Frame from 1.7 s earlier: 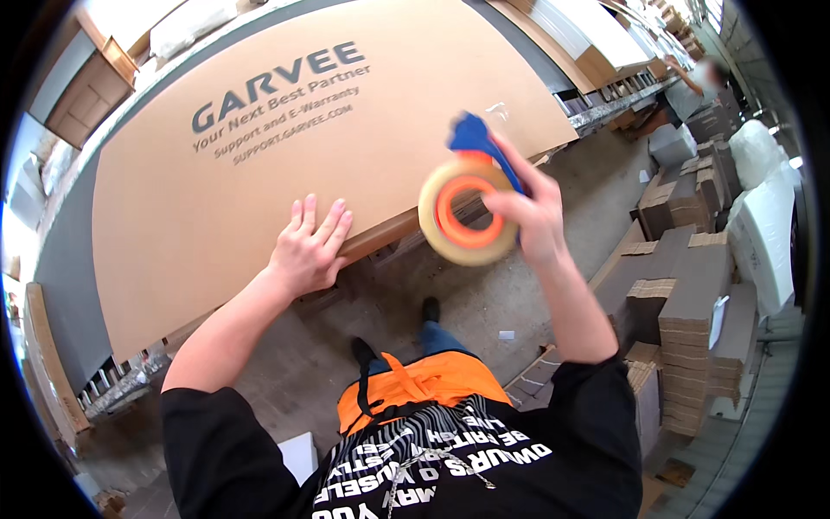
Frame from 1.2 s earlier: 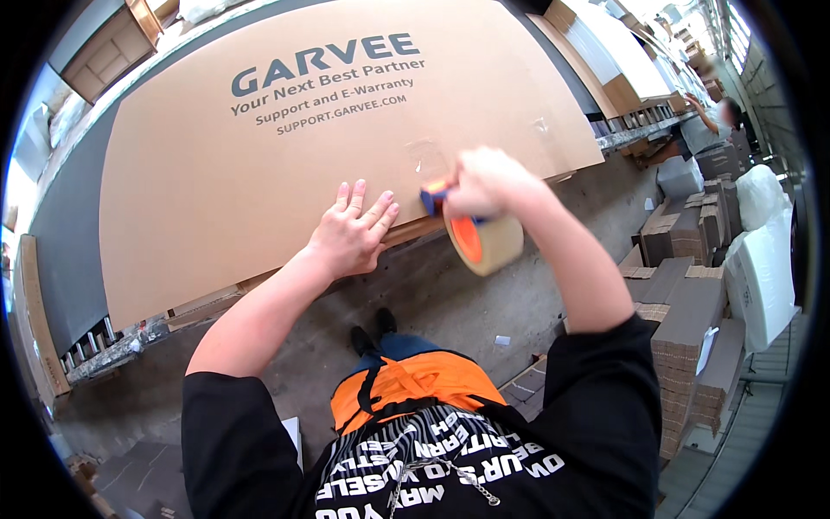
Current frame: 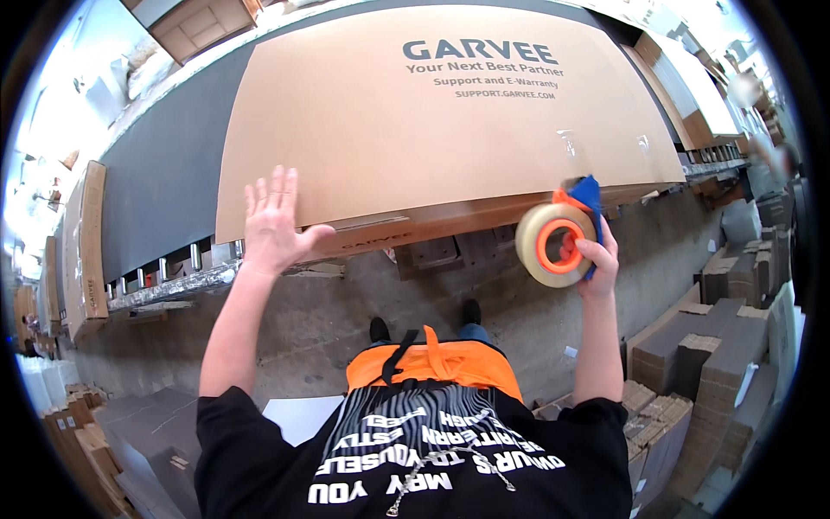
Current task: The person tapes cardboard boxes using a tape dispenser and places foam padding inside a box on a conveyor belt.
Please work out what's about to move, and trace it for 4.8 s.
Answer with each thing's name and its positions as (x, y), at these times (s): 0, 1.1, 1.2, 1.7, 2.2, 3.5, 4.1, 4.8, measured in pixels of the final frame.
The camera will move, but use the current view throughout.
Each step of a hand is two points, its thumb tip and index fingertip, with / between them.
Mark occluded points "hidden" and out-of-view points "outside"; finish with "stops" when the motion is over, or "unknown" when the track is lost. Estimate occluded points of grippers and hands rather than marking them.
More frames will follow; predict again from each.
large GARVEE cardboard box: (447, 123) (428, 126) (431, 126) (390, 142) (386, 132) (408, 135) (411, 127) (405, 133)
blue and orange tape dispenser: (562, 236) (502, 160) (502, 160) (502, 160) (502, 160) (502, 160) (442, 178) (319, 216)
left hand: (336, 234)/(299, 168) (319, 249)/(284, 238) (327, 283)/(282, 267) (340, 229)/(340, 231) (343, 239)/(345, 243) (302, 269)/(314, 209) (307, 257)/(319, 199) (309, 256)/(292, 184)
right hand: (580, 243)/(578, 199) (380, 230)/(386, 194) (378, 237)/(392, 196) (369, 52)/(371, 39) (343, 18)/(359, 18) (351, 222)/(359, 212) (440, 180)/(447, 168) (292, 188)/(316, 171)

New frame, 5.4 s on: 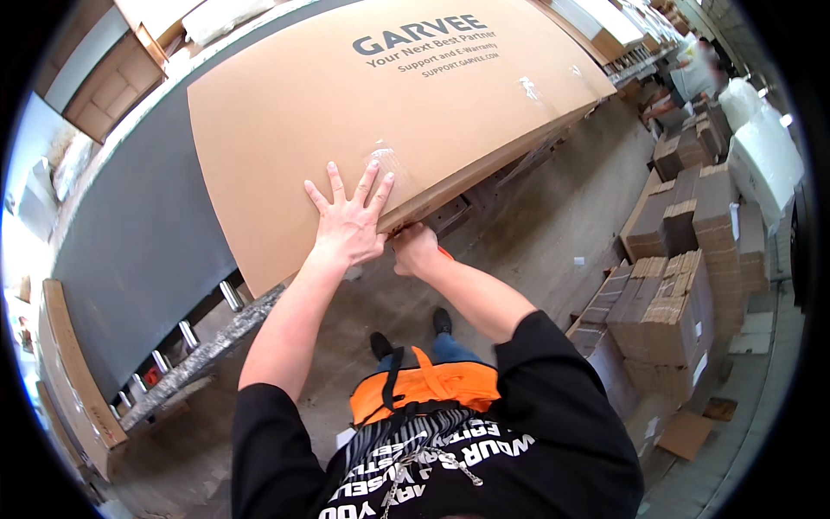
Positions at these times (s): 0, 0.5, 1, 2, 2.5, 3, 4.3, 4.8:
blue and orange tape dispenser: (438, 249) (484, 120) (508, 223) (540, 203) (524, 159) (490, 169) (620, 100) (651, 173)
left hand: (383, 242)/(392, 182) (397, 231)/(368, 165) (387, 237)/(361, 170) (467, 211)/(470, 212) (288, 272)/(283, 272) (286, 280)/(259, 293) (560, 126)/(549, 96) (567, 123)/(557, 92)
right hand: (405, 264)/(408, 255) (475, 108)/(462, 100) (497, 222)/(500, 210) (543, 221)/(526, 202) (542, 166)/(505, 157) (518, 177)/(480, 163) (599, 133)/(589, 124) (644, 181)/(635, 177)

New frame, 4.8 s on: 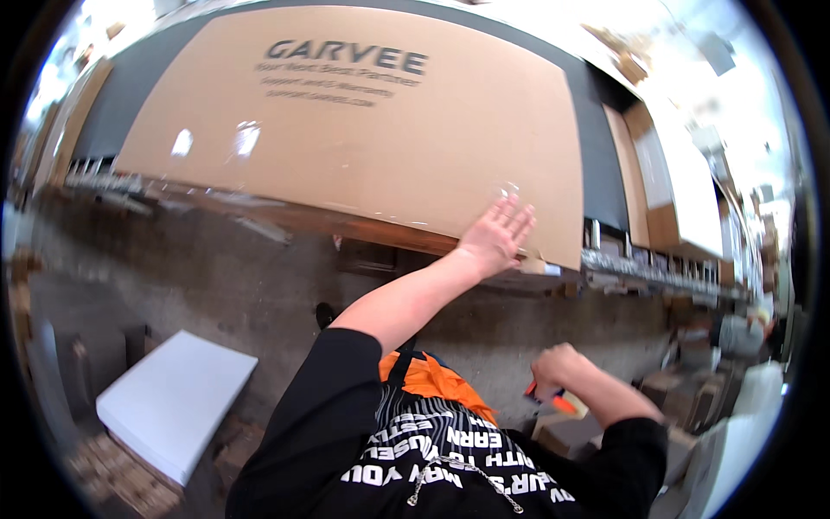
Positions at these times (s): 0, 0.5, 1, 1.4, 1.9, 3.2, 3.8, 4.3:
large GARVEE cardboard box: (370, 130) (342, 134) (329, 130) (345, 129) (367, 121) (318, 145) (307, 156) (306, 141)
blue and orange tape dispenser: (555, 400) (461, 244) (401, 175) (344, 140) (245, 94) stops
left hand: (516, 264)/(531, 220) (226, 218)/(223, 154) (185, 212)/(168, 172) (184, 151)/(189, 134) (227, 117)/(226, 124) (255, 299)/(231, 227) (254, 259)/(243, 233) (285, 300)/(277, 239)
right hand: (549, 398)/(549, 385) (511, 278)/(521, 222) (474, 224)/(478, 199) (399, 199)/(422, 175) (351, 64)/(373, 56) (474, 207)/(498, 211) (431, 272)/(444, 253) (454, 262)/(449, 248)

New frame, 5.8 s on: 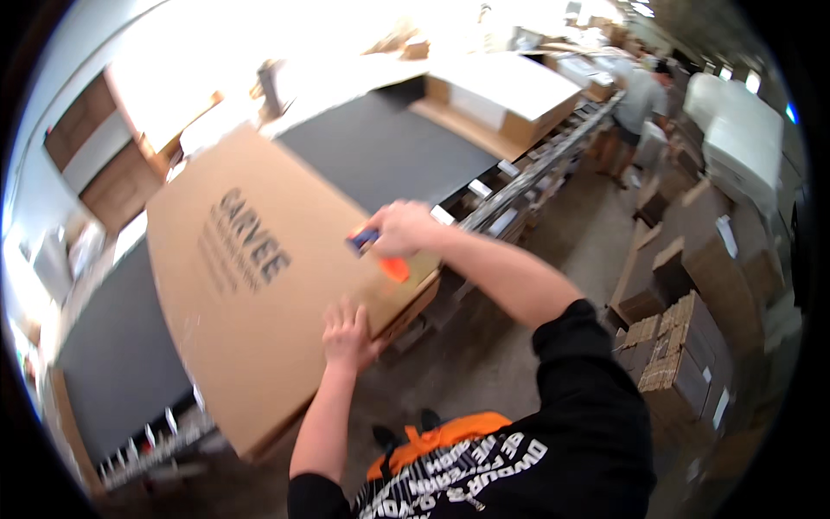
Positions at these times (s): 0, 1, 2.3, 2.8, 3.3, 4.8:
large GARVEE cardboard box: (279, 285) (281, 291) (209, 343) (248, 310) (252, 302) (212, 366)
blue and orange tape dispenser: (386, 254) (420, 335) (297, 465) (333, 453) (434, 286) (210, 474)
left hand: (386, 342)/(362, 306) (374, 349)/(352, 310) (275, 449)/(239, 411) (253, 455)/(252, 422) (239, 469)/(235, 437) (230, 463)/(237, 460)
right hand: (384, 250)/(379, 236) (427, 349)/(424, 339) (313, 479)/(321, 467) (342, 464)/(337, 453) (447, 277)/(424, 273) (211, 478)/(224, 459)

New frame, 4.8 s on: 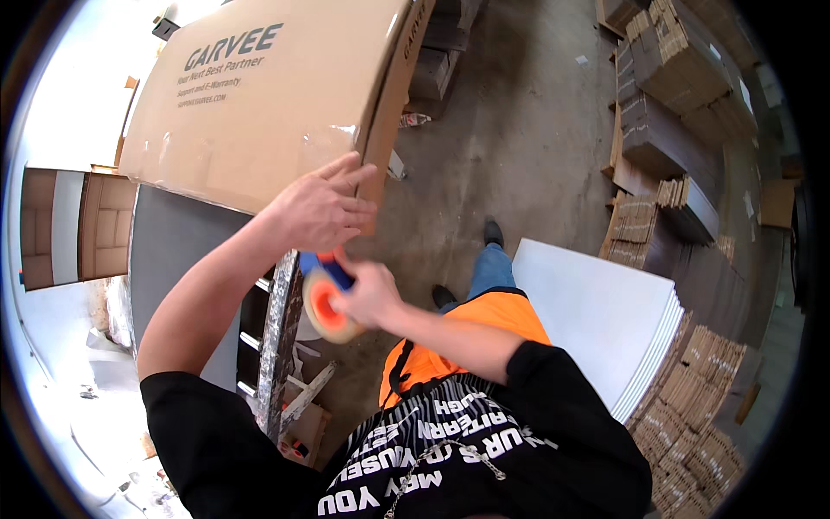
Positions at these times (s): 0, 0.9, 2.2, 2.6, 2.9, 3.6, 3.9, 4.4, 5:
large GARVEE cardboard box: (272, 104) (284, 105) (292, 47) (311, 9) (303, 10) (291, 33) (254, 61) (212, 101) (239, 119)
blue and orange tape dispenser: (332, 296) (382, 227) (492, 142) (411, 73) (441, 106) (472, 180) (441, 66) (411, 54) outside
left hand: (348, 241)/(354, 233) (340, 256)/(362, 199) (433, 35)/(406, 14) (434, 44)/outside (439, 37)/(388, 5) (410, 47)/(394, 26) (376, 54)/(320, 36) (311, 313)/(307, 320) (435, 4)/(384, 23)
right hand: (336, 303)/(338, 269) (410, 238)/(399, 197) (520, 106)/(498, 80) (436, 10)/(402, 8) (452, 27)/(417, 39) (490, 100)/(440, 98) (456, 16)/(428, 3) (397, 18)/(378, 9) outside

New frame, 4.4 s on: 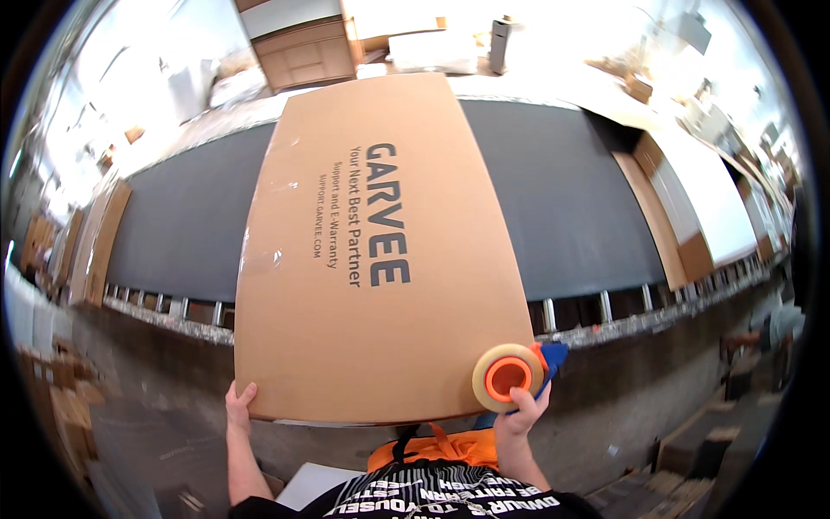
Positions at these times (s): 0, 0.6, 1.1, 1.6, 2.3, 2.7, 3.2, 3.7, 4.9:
large GARVEE cardboard box: (376, 247) (406, 220) (367, 222) (380, 195) (362, 237) (373, 235) (345, 231) (360, 256) (453, 310)
blue and orange tape dispenser: (515, 374) (541, 148) (483, 208) (486, 232) (486, 232) (491, 147) (418, 164) stops
left hand: (254, 385)/(251, 375) (559, 398)/(534, 348) (258, 286)/(259, 289) (227, 257)/(234, 266) (448, 413)/(410, 396) (277, 266)/(254, 255) (239, 214)/(235, 224) (245, 233)/(244, 242) (355, 418)/(347, 375)
right hand: (520, 392)/(538, 353) (555, 151)/(551, 142) (506, 192)/(498, 187) (586, 289)/(614, 294) (536, 141)/(528, 135) (504, 145)/(521, 140) (422, 309)/(453, 288) (486, 282)/(510, 261) (532, 346)/(552, 326)

